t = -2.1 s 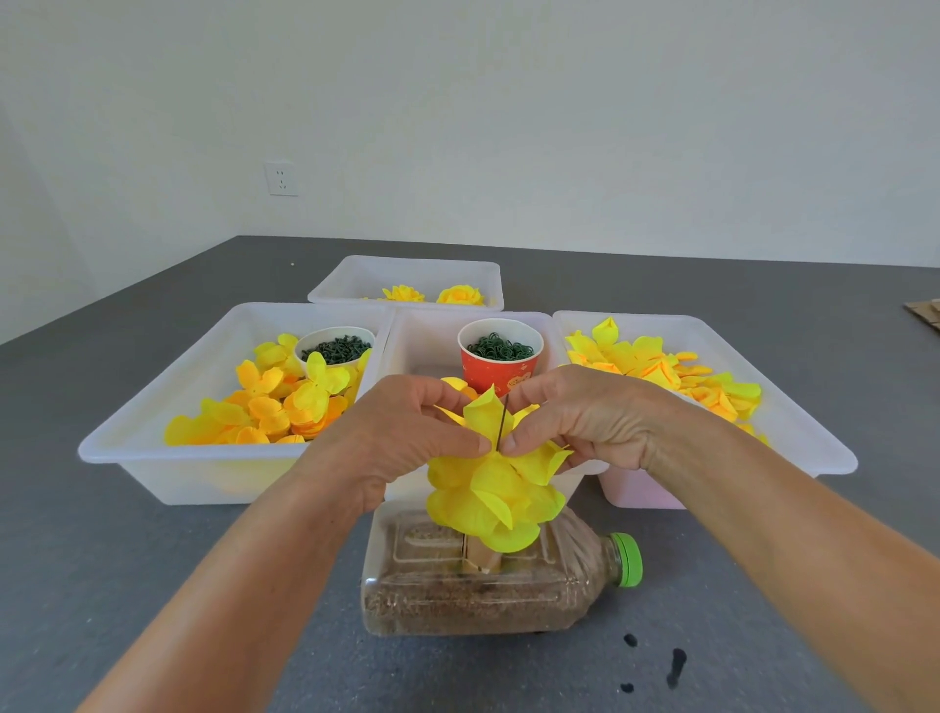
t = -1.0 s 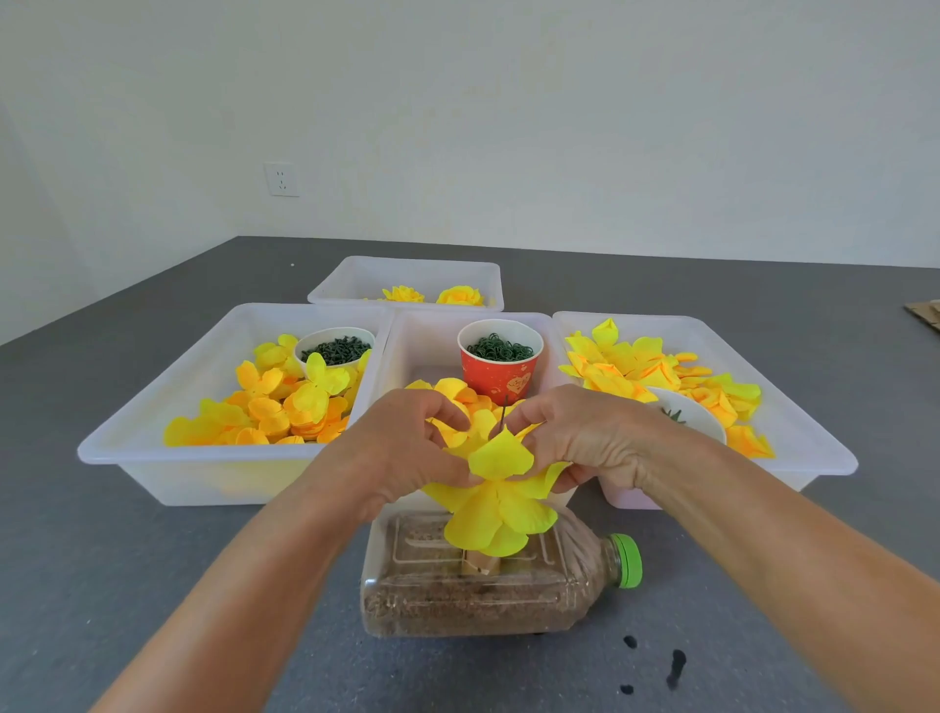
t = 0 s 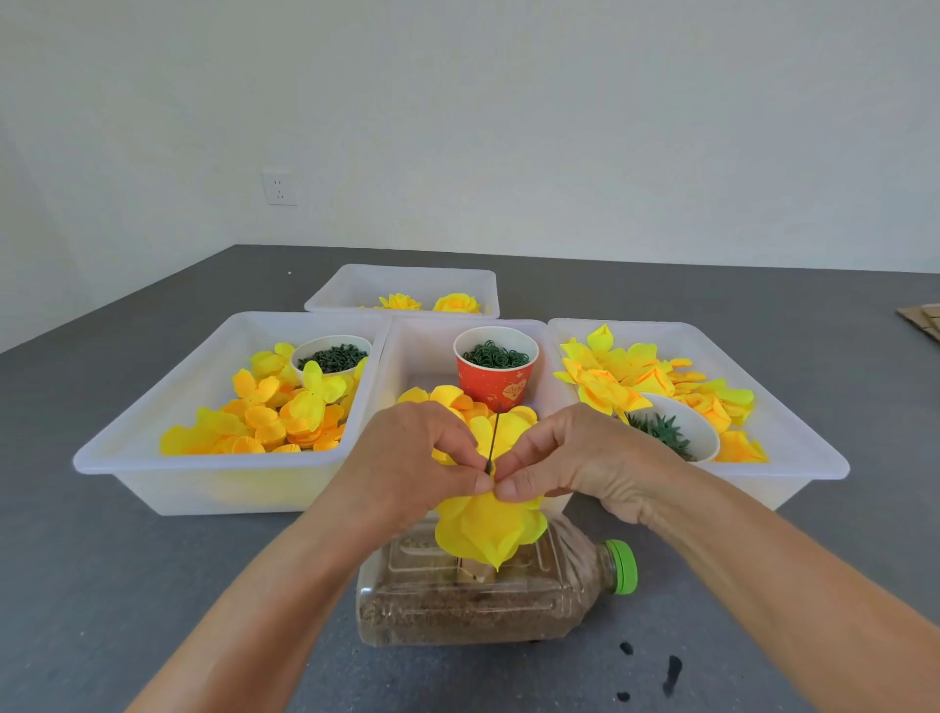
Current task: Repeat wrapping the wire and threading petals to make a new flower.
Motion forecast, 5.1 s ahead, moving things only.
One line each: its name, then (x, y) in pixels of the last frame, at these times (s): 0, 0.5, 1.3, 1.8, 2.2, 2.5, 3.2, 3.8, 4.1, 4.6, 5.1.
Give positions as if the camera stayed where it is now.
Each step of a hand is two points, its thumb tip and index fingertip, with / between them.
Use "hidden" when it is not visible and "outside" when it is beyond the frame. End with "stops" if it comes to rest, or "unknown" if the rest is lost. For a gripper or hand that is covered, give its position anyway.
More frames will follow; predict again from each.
yellow four-petal fabric layer with curled edges: hidden hidden hidden hidden hidden (591, 344) (626, 307) (532, 368) (528, 370) (538, 323) (501, 379)
right hand: (490, 504)/(491, 486) (535, 405)/(541, 399) (601, 384)/(595, 391) (590, 388)/(623, 399) (560, 349)/(592, 355) (596, 348)/(596, 353) (644, 301)/(643, 300) (518, 376)/(521, 359) (520, 371)/(515, 349) (544, 332)/(531, 308) (508, 390)/(482, 374)

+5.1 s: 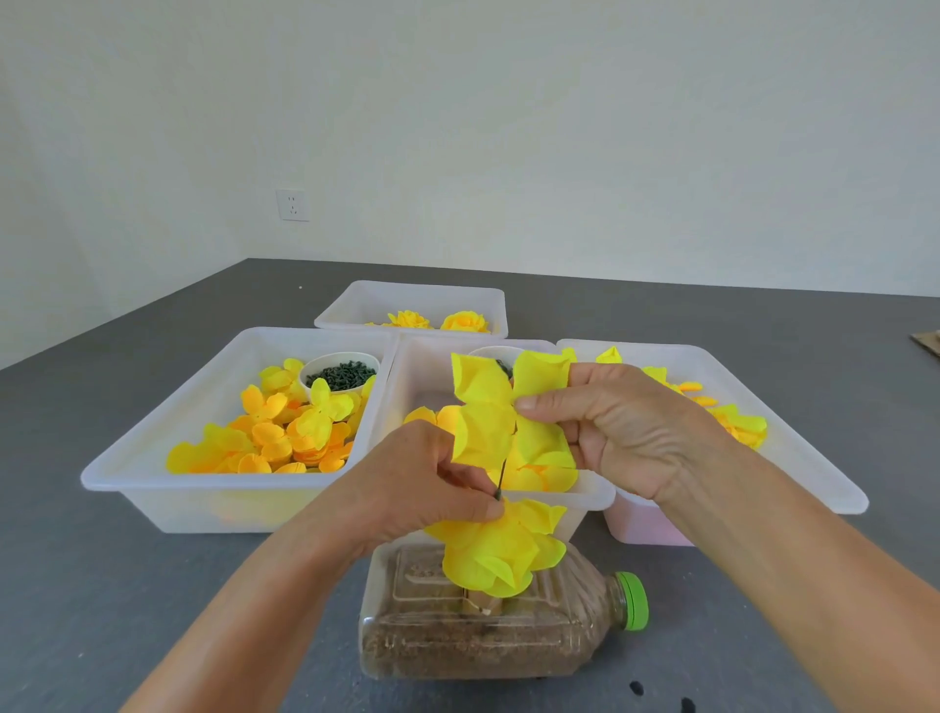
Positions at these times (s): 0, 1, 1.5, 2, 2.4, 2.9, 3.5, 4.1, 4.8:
yellow four-petal fabric layer with curled edges: (511, 407) (518, 422) (511, 422) (507, 427) (506, 429) (505, 429) (510, 430) (507, 439) (503, 449)
left hand: (499, 512)/(484, 499) (502, 507)/(487, 498) (499, 512)/(502, 497) (509, 515)/(503, 484) (484, 365)/(489, 403) (497, 428)/(497, 406) (509, 425)/(509, 411) (507, 443)/(514, 411) (495, 444)/(506, 428)
right hand: (518, 419)/(491, 400) (512, 429)/(488, 410) (512, 425)/(489, 406) (511, 433)/(487, 415) (513, 435)/(483, 415) (513, 434)/(474, 405) (508, 434)/(486, 417) (516, 446)/(466, 423) (508, 459)/(467, 425)

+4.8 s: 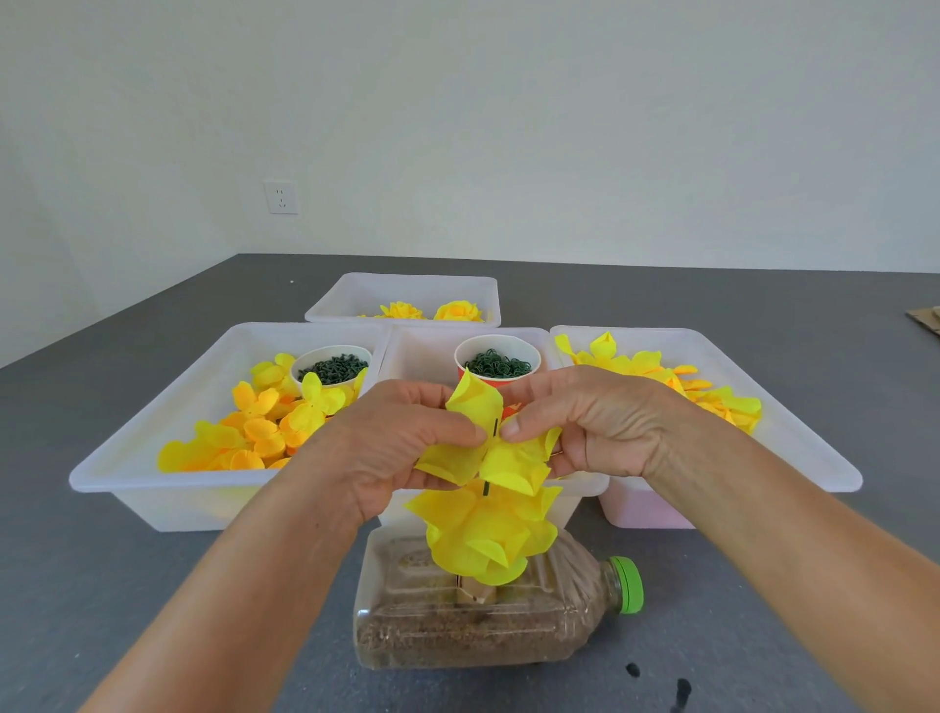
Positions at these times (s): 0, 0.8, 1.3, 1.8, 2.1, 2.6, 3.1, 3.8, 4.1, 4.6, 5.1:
yellow four-petal fabric layer with curled edges: (493, 438) (492, 455) (490, 472) (490, 477) (490, 477) (490, 478) (487, 480) (486, 496) (486, 498) (483, 505) (493, 502)
left hand: (485, 433)/(496, 417) (483, 448)/(474, 437) (470, 460)/(472, 452) (474, 468)/(476, 458) (474, 472)/(473, 462) (475, 472)/(467, 465) (477, 483)/(473, 467) (487, 503)/(480, 464) (479, 498)/(476, 497) (482, 497)/(498, 471) (502, 505)/(499, 499)
right hand: (498, 448)/(458, 414) (523, 470)/(498, 410) (518, 482)/(500, 422) (518, 487)/(500, 425) (518, 491)/(498, 427) (513, 504)/(493, 434) (500, 494)/(487, 434) (498, 522)/(473, 459) (476, 495)/(480, 482) (475, 510)/(482, 491) (496, 510)/(497, 491)

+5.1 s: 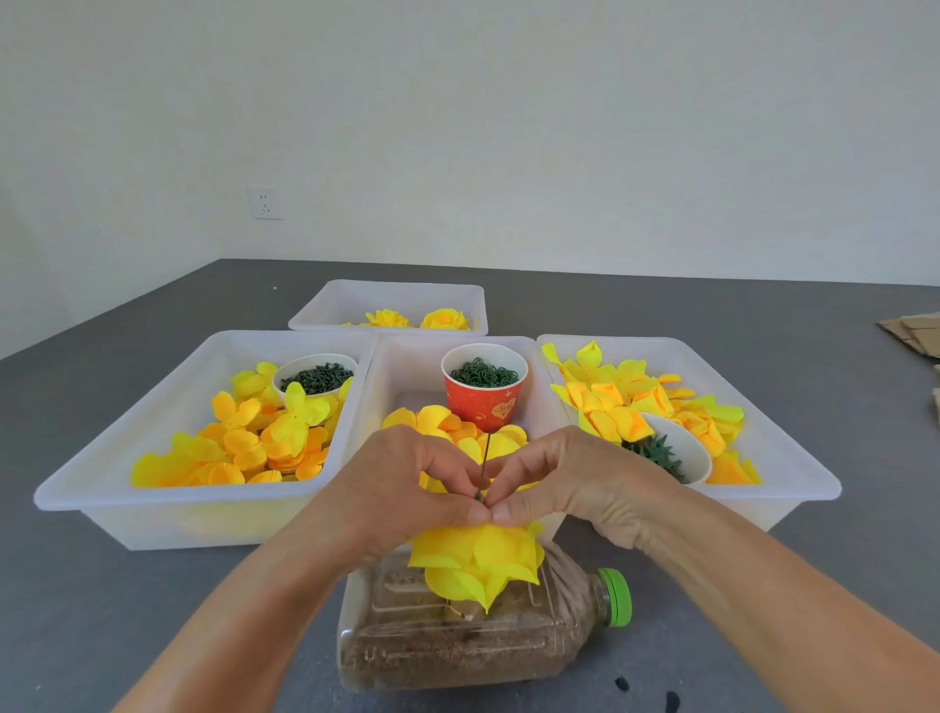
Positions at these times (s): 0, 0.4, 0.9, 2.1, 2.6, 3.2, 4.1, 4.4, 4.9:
yellow four-petal fabric layer: hidden hidden (636, 373) (522, 351) (487, 352) (503, 354) (525, 446) (546, 397) (507, 385)
left hand: (491, 519)/(487, 513) (492, 520)/(476, 523) (497, 516)/(479, 513) (463, 390)/(468, 375) (461, 362)/(464, 344) (448, 348)/(474, 360) (488, 481)/(505, 408) (516, 440)/(527, 360) (478, 386)/(481, 391)
right hand: (484, 524)/(485, 505) (641, 355)/(642, 355) (639, 388)/(652, 383) (531, 358)/(532, 322) (497, 342)/(495, 302) (515, 358)/(492, 327) (529, 451)/(536, 441) (540, 387)/(552, 377) (522, 394)/(488, 378)

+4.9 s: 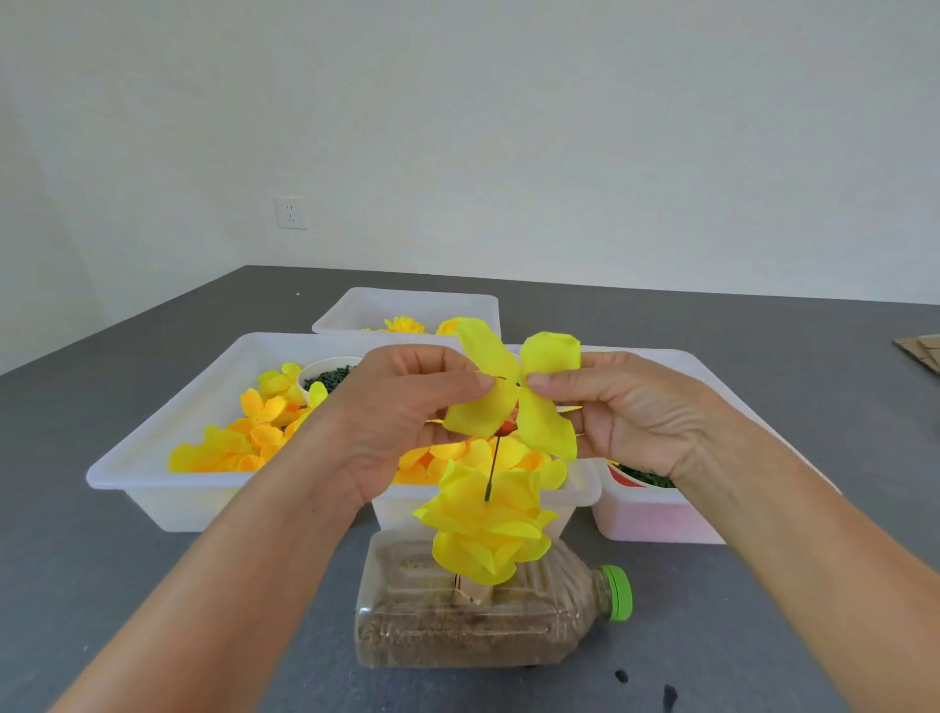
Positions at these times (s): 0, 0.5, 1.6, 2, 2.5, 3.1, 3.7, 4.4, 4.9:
yellow four-petal fabric layer: (517, 384) (511, 396) (503, 410) (497, 410) (499, 420) stops
left hand: (491, 384)/(493, 389) (483, 398)/(491, 389) (486, 418)/(481, 393) (495, 415)/(486, 386) (496, 426)/(492, 406) (468, 487)/(475, 474) (499, 518)/(492, 490) (465, 323)/(486, 396) (494, 429)/(491, 413)
right hand: (530, 392)/(500, 378) (516, 411)/(490, 397) (495, 410)/(493, 396) (490, 412)/(493, 399) (493, 426)/(500, 411) (491, 430)/(492, 414) (491, 438)/(481, 419) (490, 433)/(482, 414) (491, 428)/(489, 416)

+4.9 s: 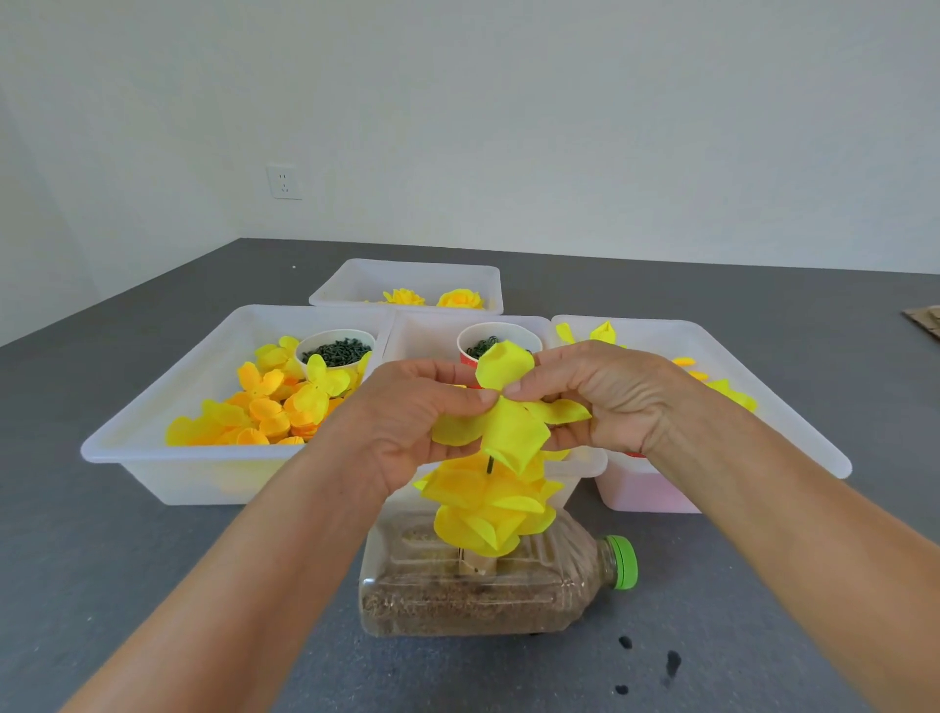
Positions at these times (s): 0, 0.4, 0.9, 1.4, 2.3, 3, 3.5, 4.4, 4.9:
yellow four-petal fabric layer: (502, 397) (499, 394) (499, 398) (497, 397) (498, 415) (494, 432) (493, 439) (491, 457) (491, 468)
left hand: (499, 399)/(496, 383) (491, 400)/(494, 380) (498, 401)/(501, 385) (496, 398)/(508, 383) (494, 419)/(500, 396) (489, 428)/(492, 402) (477, 444)/(478, 394) (476, 468)/(480, 409) (472, 482)/(478, 422)
right hand: (496, 398)/(493, 386) (498, 395)/(497, 383) (496, 402)/(491, 385) (489, 402)/(487, 387) (489, 423)/(484, 399) (489, 437)/(487, 420) (489, 444)/(484, 426) (493, 469)/(477, 450) (489, 477)/(485, 451)

